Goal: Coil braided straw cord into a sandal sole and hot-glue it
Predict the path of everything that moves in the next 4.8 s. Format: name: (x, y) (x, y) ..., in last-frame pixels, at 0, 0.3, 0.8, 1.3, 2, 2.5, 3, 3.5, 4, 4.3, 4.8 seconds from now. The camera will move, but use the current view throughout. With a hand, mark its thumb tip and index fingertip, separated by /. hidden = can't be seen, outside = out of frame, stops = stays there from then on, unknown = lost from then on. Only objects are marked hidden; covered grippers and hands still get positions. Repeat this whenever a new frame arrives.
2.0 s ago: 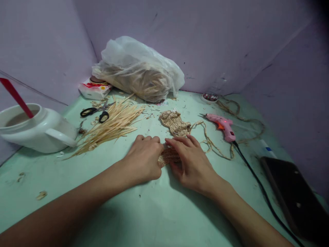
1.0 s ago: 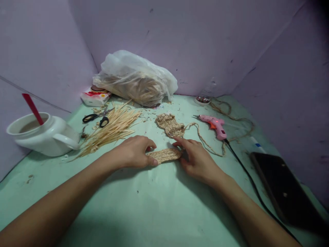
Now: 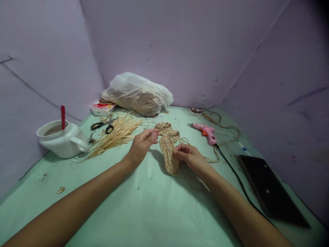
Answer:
coiled straw sole with trailing cord: (169, 154) (169, 148) (168, 149) (170, 150) (171, 152) (171, 152) (167, 150) (160, 159) stops
left hand: (157, 135)/(160, 134) (161, 141)/(160, 143) (170, 153)/(163, 160) (171, 152)/(164, 161) (174, 161)/(167, 165) (173, 158)/(163, 166) (164, 146)/(161, 156) (158, 142)/(154, 149) (160, 146)/(154, 152) stops
right hand: (172, 152)/(174, 155) (173, 147)/(177, 150) (172, 149)/(176, 150) (174, 146)/(177, 151) (173, 146)/(178, 153) (174, 145)/(178, 152) (169, 153)/(168, 154) (164, 172)/(163, 163) (163, 174)/(164, 167) (163, 172)/(163, 167) (165, 171)/(163, 166)

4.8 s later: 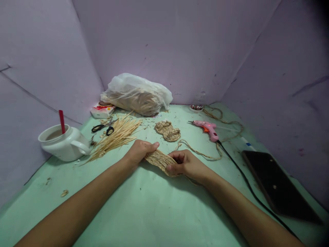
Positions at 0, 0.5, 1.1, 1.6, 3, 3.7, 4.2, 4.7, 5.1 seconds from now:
coiled straw sole with trailing cord: (160, 161) (167, 162) (162, 159) (160, 164) (160, 152) stops
left hand: (161, 145)/(155, 153) (140, 131)/(136, 124) (163, 157)/(160, 159) (167, 157)/(162, 161) (152, 133)/(151, 129) (153, 133)/(155, 133) (153, 133)/(156, 132) (151, 132)/(153, 130) (156, 157)/(162, 151)
right hand: (166, 171)/(165, 166) (173, 170)/(167, 164) (166, 168)/(166, 156) (163, 170)/(162, 157) (169, 134)/(179, 122) (168, 142)/(171, 124) (168, 140)/(168, 123) (168, 139)/(168, 124) (169, 141)/(170, 125)

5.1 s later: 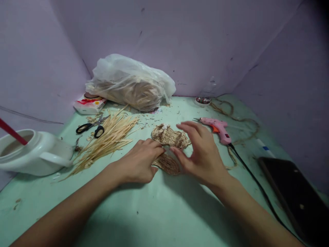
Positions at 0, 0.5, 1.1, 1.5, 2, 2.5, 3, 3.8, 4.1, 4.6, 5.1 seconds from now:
pink hot glue gun: (217, 127) (217, 127) (217, 127) (217, 127) (217, 127) (217, 127) (217, 127) (217, 127) (217, 124) (232, 146) (216, 175)
right hand: (172, 149)/(174, 129) (176, 173)/(173, 154) (177, 172)/(174, 154) (177, 173)/(175, 155) (183, 176)/(182, 178) (188, 168)/(185, 172) (190, 177)/(194, 173) (232, 133)/(236, 138) (215, 132)/(221, 132) (237, 162)/(226, 156) (224, 191)/(215, 183)

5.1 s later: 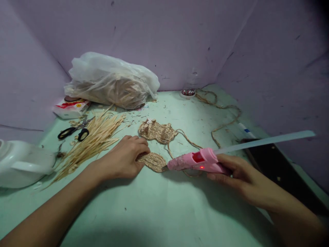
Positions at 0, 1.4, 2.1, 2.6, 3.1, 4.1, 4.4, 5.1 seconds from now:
coiled straw sole with trailing cord: (151, 161) (144, 164) (152, 155) (160, 163) (162, 171) (170, 167) (173, 168) (168, 168)
pink hot glue gun: (200, 161) (202, 120) stops
left hand: (142, 159)/(151, 158) (121, 144)/(121, 147) (138, 160)/(146, 134) (149, 168)/(164, 144) (154, 179)/(168, 161) (158, 177)/(164, 179) (159, 181)/(169, 185) (155, 176)/(168, 165)

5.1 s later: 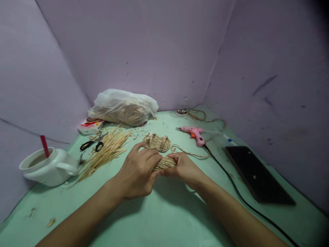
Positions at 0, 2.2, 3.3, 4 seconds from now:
coiled straw sole with trailing cord: (163, 163) (143, 149) (138, 147) (139, 148)
pink hot glue gun: (194, 133) hidden (186, 147) (181, 152)
left hand: (155, 170)/(164, 162) (147, 156)/(142, 157) (142, 153)/(138, 154) (143, 154)/(139, 155)

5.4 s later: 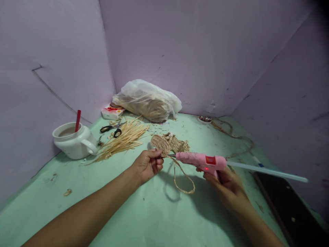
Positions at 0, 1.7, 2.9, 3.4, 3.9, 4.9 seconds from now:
coiled straw sole with trailing cord: (160, 145) (165, 146) (168, 147) (170, 149) (171, 149) (172, 152)
pink hot glue gun: (205, 163) (209, 158) (212, 156) (214, 155) (215, 154) (218, 153)
left hand: (162, 153)/(158, 152) (166, 155)/(161, 153) (168, 157)/(166, 155) (171, 158)/(169, 158) (171, 159)/(170, 159) (174, 160)/(171, 162)
right hand: (204, 173)/(200, 166) (208, 169)/(204, 169) (211, 166)/(207, 165) (213, 166)/(209, 164) (213, 165)/(209, 161) (215, 164)/(212, 159)

